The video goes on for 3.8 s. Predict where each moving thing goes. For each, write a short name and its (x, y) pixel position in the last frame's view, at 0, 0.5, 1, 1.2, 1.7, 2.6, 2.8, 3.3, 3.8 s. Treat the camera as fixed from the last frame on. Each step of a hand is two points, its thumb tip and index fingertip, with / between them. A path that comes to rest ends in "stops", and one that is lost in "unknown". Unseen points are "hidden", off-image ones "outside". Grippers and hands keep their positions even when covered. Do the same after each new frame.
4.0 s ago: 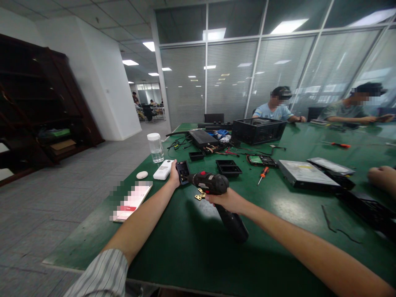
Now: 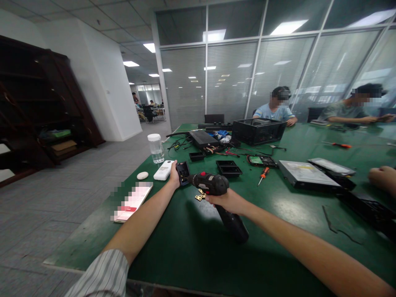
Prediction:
black cordless drill: (217, 187) (217, 188) (222, 188) (222, 189) stops
right hand: (204, 199)/(203, 195) (204, 200)/(203, 195) (209, 199)/(208, 195) (211, 200)/(211, 199) (211, 201)/(208, 195) (211, 201)/(210, 199) (211, 201)/(210, 198) (211, 201)/(208, 193) (212, 201)/(210, 197)

